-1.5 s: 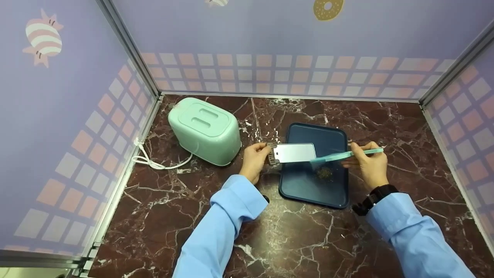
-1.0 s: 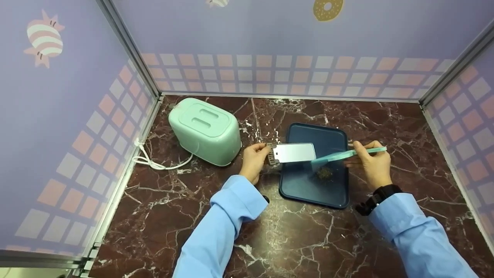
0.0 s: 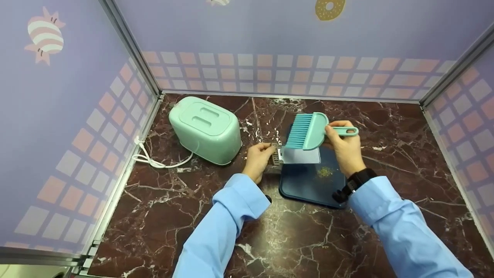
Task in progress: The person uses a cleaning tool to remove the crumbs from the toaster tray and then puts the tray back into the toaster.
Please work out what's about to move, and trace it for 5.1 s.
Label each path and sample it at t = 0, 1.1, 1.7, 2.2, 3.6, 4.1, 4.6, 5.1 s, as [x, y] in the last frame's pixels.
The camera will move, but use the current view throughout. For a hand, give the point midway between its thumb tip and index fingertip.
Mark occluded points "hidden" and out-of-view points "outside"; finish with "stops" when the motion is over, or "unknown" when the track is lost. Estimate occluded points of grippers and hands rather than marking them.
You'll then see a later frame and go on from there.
teal hand brush: [316, 131] [331, 139] [346, 142] [351, 139] [305, 139] [318, 141] [336, 145] [344, 147]
right hand: [325, 123] [339, 131] [355, 134] [360, 131] [313, 129] [324, 131] [343, 134] [350, 136]

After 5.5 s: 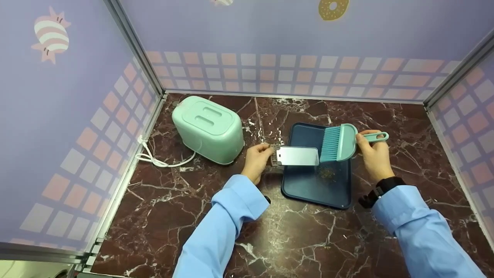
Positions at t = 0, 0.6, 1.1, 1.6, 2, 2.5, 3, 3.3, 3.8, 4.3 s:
silver metal crumb tray: [296, 156] [288, 157] [317, 160] [286, 157] [297, 156] stops
teal hand brush: [347, 142] [317, 141] [305, 147] [316, 151] [333, 152] [343, 153] [345, 152] [346, 147] [341, 145] [336, 149]
right hand: [355, 131] [326, 130] [313, 136] [323, 139] [340, 141] [350, 142] [352, 141] [355, 139] [353, 140] [347, 141]

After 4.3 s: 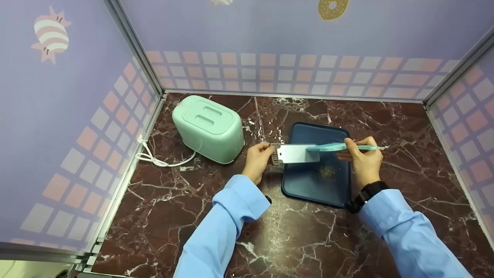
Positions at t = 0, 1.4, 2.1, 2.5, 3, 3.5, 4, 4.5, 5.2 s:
silver metal crumb tray: [296, 154] [294, 152] [293, 153] [292, 152] [292, 153] [292, 153] [292, 153] [295, 149] [302, 141]
teal hand brush: [337, 148] [354, 153] [384, 147] [387, 154] [392, 158] [389, 161] stops
left hand: [271, 143] [267, 142] [267, 143] [266, 143] [265, 142] [266, 143] [267, 144] [268, 142] [281, 143]
right hand: [347, 140] [366, 145] [392, 144] [399, 152] [404, 165] [398, 174] [394, 179] [372, 159] [310, 153]

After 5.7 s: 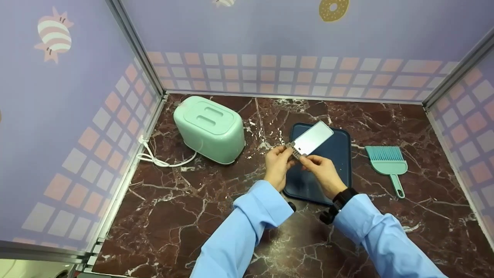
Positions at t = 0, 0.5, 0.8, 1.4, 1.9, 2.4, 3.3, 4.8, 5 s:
silver metal crumb tray: [311, 139] [312, 139] [310, 136] [299, 135] [295, 140] [294, 141] [296, 141] [264, 159] [262, 160]
left hand: [290, 145] [290, 146] [288, 147] [301, 158] [308, 162] [303, 164] [238, 113] stops
right hand: [297, 156] [298, 159] [301, 157] [311, 147] [313, 146] [314, 145] [317, 145] [283, 158] [280, 159]

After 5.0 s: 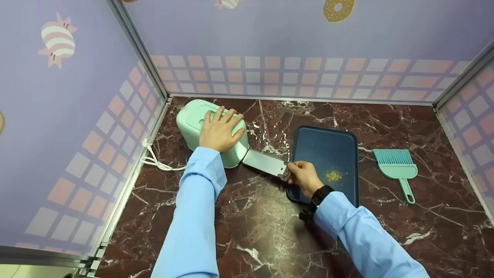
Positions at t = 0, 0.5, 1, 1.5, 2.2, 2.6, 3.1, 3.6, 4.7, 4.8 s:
silver metal crumb tray: [266, 164] [264, 164] [261, 164] [256, 163] [253, 163] [252, 163] [252, 163] [251, 163] [247, 160] [247, 160]
right hand: [284, 163] [281, 163] [279, 164] [273, 162] [269, 162] [266, 163] [263, 163] [262, 163] [252, 160] [252, 159]

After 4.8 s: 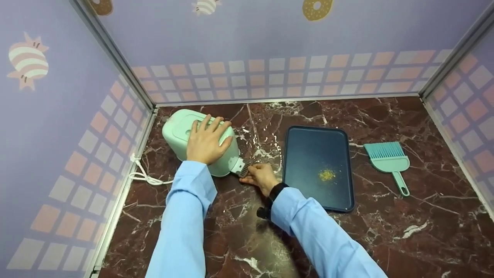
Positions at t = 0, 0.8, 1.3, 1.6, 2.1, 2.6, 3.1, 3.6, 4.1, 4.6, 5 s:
right hand: [244, 165] [240, 163] [239, 162] [239, 161] [236, 161] [236, 161] [235, 160] [233, 160] [240, 157] stops

